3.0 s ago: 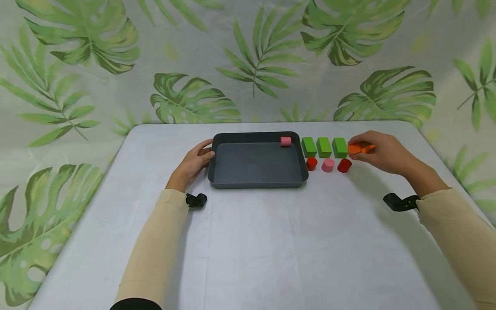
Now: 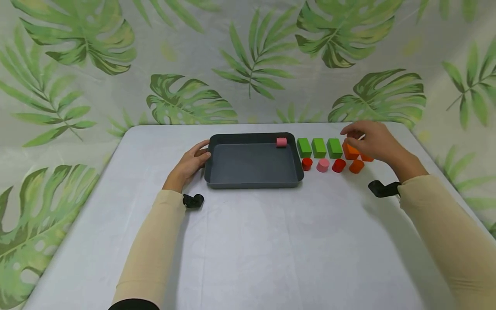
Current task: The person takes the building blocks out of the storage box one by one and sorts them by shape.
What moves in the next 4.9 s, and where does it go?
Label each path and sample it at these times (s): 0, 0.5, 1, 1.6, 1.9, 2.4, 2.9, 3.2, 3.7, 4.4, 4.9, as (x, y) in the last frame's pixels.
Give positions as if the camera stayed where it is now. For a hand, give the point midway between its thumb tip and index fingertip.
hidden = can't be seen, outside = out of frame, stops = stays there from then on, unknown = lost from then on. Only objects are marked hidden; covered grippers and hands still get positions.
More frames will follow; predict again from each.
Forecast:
pink cylinder block: (281, 142) (281, 142) (281, 142) (280, 144) (280, 146) (279, 141) (305, 132) (336, 135) (381, 153) (374, 168) (374, 169)
right hand: (346, 138) (313, 126) (290, 137) (285, 144) (283, 147) (282, 143) (304, 133) (334, 138) (375, 154) (373, 167) (375, 168)

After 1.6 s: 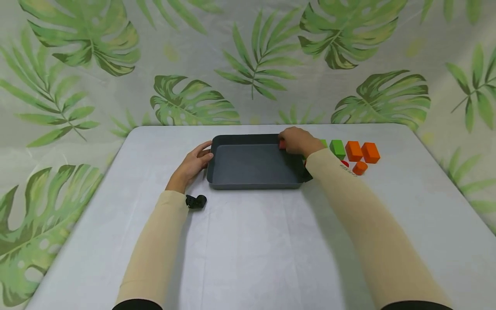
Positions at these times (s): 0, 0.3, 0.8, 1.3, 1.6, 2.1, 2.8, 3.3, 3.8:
pink cylinder block: (283, 145) (283, 147) (282, 142) (308, 133) (339, 137) (384, 155) (378, 170) stops
right hand: (287, 145) (285, 148) (284, 144) (307, 135) (337, 140) (378, 156) (376, 169) (379, 170) (384, 166)

